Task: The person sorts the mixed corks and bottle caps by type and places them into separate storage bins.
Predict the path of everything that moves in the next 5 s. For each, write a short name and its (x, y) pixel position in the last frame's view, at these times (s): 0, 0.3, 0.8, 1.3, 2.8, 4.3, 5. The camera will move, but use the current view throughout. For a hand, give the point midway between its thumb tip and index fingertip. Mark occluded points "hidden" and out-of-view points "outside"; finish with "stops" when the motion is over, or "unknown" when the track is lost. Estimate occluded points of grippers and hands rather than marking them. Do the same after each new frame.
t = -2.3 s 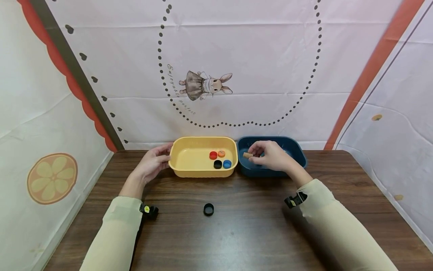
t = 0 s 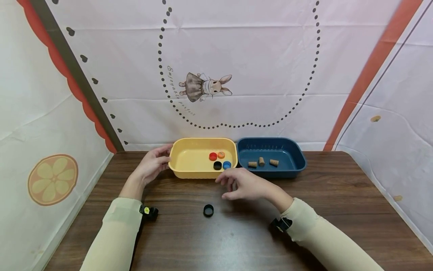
black bottle cap: (208, 211) (208, 211) (208, 211) (208, 210) (206, 191) (207, 156) (207, 165)
right hand: (217, 190) (213, 196) (208, 203) (205, 209) (204, 193) (203, 158) (204, 156)

